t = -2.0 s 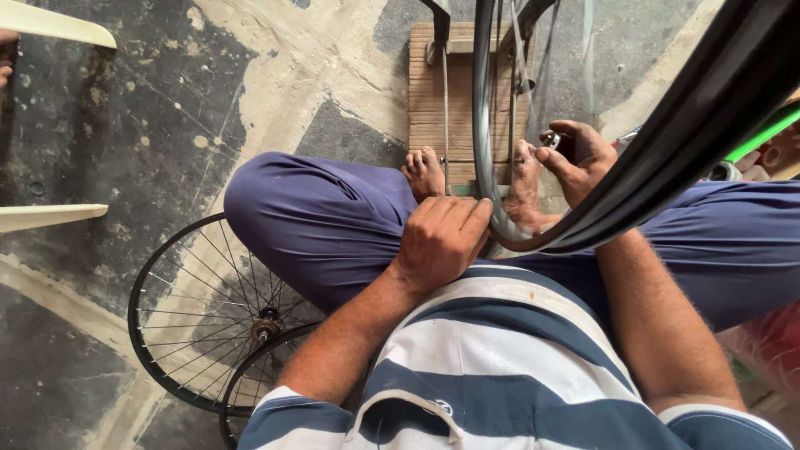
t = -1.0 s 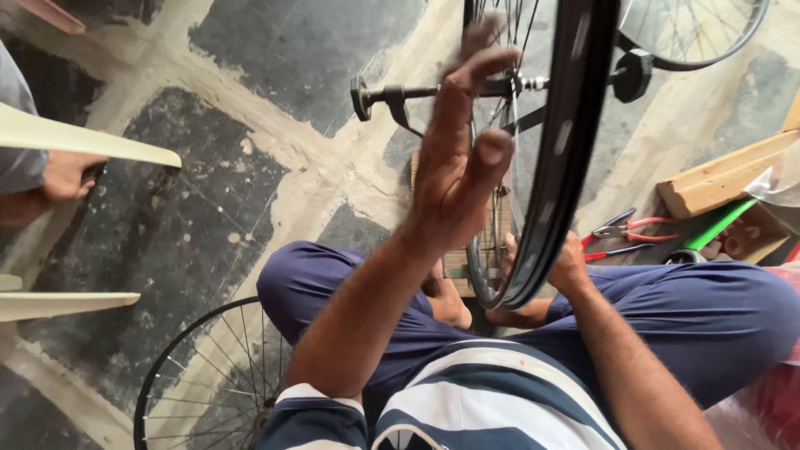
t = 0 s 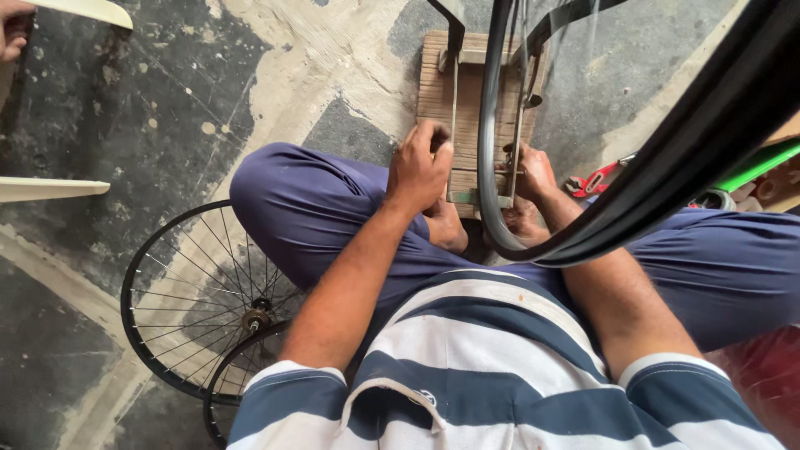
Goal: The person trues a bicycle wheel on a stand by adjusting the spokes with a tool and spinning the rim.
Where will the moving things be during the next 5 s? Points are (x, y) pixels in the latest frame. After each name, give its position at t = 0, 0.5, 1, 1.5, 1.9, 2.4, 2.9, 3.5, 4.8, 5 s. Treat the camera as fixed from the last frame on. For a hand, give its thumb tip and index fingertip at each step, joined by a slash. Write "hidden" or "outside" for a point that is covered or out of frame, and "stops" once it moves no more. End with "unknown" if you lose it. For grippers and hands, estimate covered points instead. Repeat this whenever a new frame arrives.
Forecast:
black bicycle wheel with plain hub: (581, 87) (581, 87) (581, 87) (581, 87) (581, 87) outside outside outside outside outside
small metal spoke wrench: (559, 132) (540, 146) hidden hidden hidden hidden hidden hidden (573, 194) (573, 194)
left hand: (446, 144)/(442, 136) (443, 157)/(443, 147) (437, 135)/(427, 118) (435, 99)/(433, 90) (434, 85)/(421, 84) outside (406, 135)/(408, 123) (394, 150)/(397, 156) (542, 181)/(474, 62) (531, 188)/(447, 50)
right hand: (499, 164)/(509, 149) (530, 142)/(526, 152) (520, 146)/(511, 152) (512, 120)/(511, 120) (508, 140)/(515, 93) (482, 163)/(505, 94) (468, 172)/(490, 111) (457, 181)/(480, 126) (542, 57)/outside outside

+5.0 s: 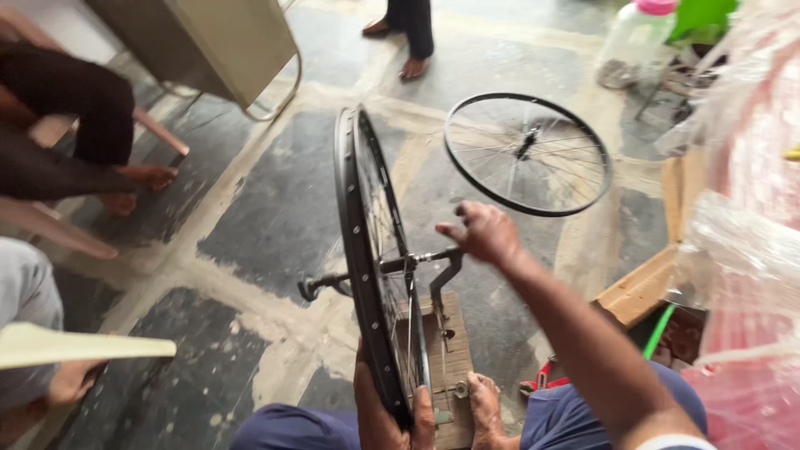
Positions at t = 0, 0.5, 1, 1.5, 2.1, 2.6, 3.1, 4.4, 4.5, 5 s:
black bicycle wheel with plain hub: (385, 266) (402, 273) stops
left hand: (419, 382)/(364, 331) (357, 255)/(342, 257) (361, 264)/(344, 270) (358, 264)/(343, 269) (356, 265)/(343, 268) (362, 266)/(344, 270) (358, 266)/(346, 266) (361, 257)/(345, 260) stops
right hand: (440, 229)/(459, 216) (461, 237)/(477, 235) (473, 240)/(485, 238) (471, 243)/(486, 237) (469, 251)/(485, 230) (463, 255)/(485, 236) (463, 248)/(488, 231) (465, 243)/(482, 222) (469, 241)/(485, 221) (470, 235)/(485, 221)

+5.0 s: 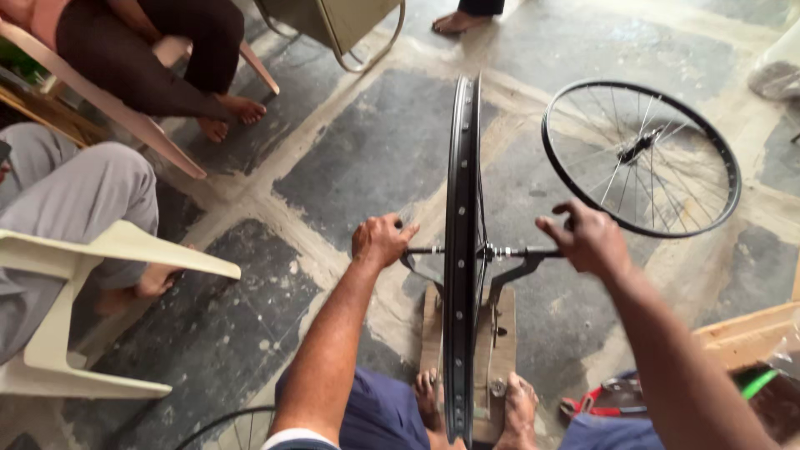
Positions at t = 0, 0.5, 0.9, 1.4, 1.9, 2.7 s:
left hand: (418, 226)/(400, 224) (418, 227)/(401, 225) (421, 226)/(404, 226) (419, 224)/(401, 226) (425, 215)/(411, 208) (449, 191)/(461, 188)
right hand: (538, 231)/(557, 219) (536, 232)/(555, 225) (584, 237)/(576, 232) (578, 254)/(570, 238) (574, 247)/(563, 243) (581, 253)/(570, 234)

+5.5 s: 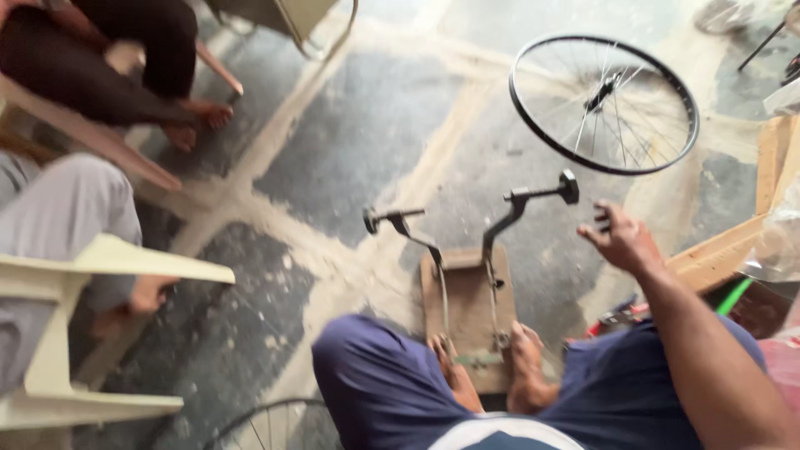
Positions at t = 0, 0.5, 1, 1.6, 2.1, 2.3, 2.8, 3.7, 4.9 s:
black bicycle wheel with brass sprocket: (275, 430) (282, 404) (288, 381) outside (530, 290) (651, 225) (559, 191) (502, 178) (496, 187)
right hand: (580, 231)/(598, 204) (607, 325)/(623, 293) (599, 291)/(613, 258) (582, 298)/(593, 255) (462, 234)/(396, 203) (577, 179)/(504, 137) (559, 197)/(545, 171) (480, 206)/(484, 195) (492, 208)/(499, 195)

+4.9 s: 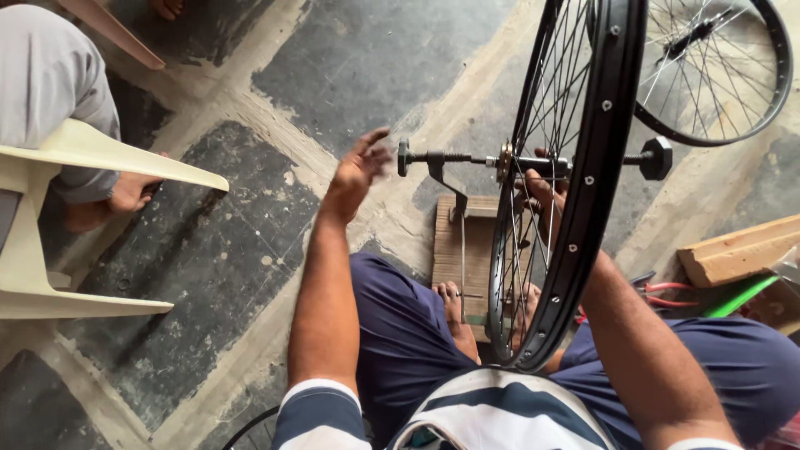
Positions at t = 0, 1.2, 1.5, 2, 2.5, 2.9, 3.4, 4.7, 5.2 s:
black bicycle wheel with brass sprocket: (550, 165) (563, 162) (559, 163) (553, 159) (534, 167) (524, 168) (523, 169) (516, 160) (533, 160)
left hand: (392, 157)/(388, 128) (392, 148)/(393, 127) (387, 141)/(396, 131) (374, 132)/(390, 137) (366, 135)/(385, 145) (362, 133)/(383, 148) (384, 153)/(389, 132) (371, 130)/(386, 143) (504, 186)/(501, 101)
right hand: (533, 172)/(540, 150) (544, 166)/(544, 146) (541, 168)/(540, 146) (536, 166)/(537, 146) (523, 170)/(521, 159) (517, 190)/(512, 180) (516, 188)/(517, 172) (509, 172)/(500, 175) (520, 166)/(519, 154)

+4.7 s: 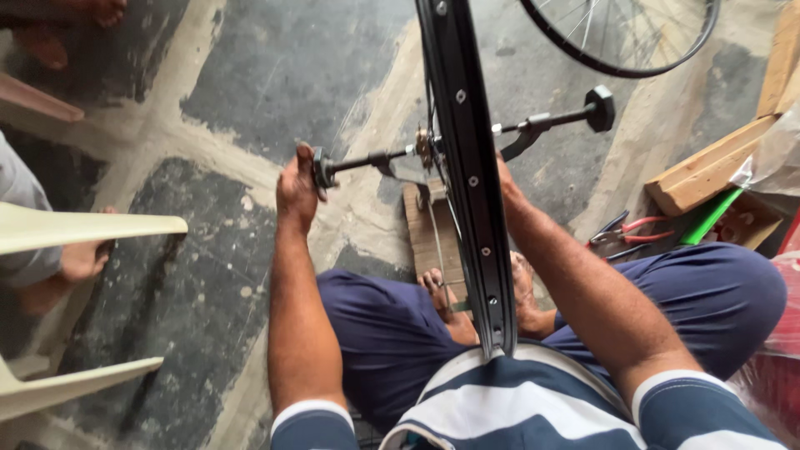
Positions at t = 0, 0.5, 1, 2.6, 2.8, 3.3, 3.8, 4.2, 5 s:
black bicycle wheel with brass sprocket: (462, 141) (477, 138) (451, 179) (445, 132) (432, 144) (477, 182) (470, 175) (475, 153) (443, 141)
small metal spoke wrench: hidden hidden (506, 260) (506, 260) (503, 272) (510, 257) (518, 240) (560, 161) hidden
left hand: (305, 148)/(327, 155) (446, 174)/(423, 90) (433, 158)/(429, 125) (441, 155)/(429, 102) (432, 162)/(419, 136) (436, 157)/(420, 149) (446, 166)/(427, 140) (438, 164)/(431, 99) (448, 163)/(429, 119)
right hand: (457, 154)/(451, 160) (465, 147)/(463, 134) (474, 157)/(471, 131) (514, 235)/(514, 241) (497, 269)/(495, 273) (507, 264)/(501, 261) (509, 253)/(508, 229) (544, 165)/(545, 154) (469, 154)/(462, 135)

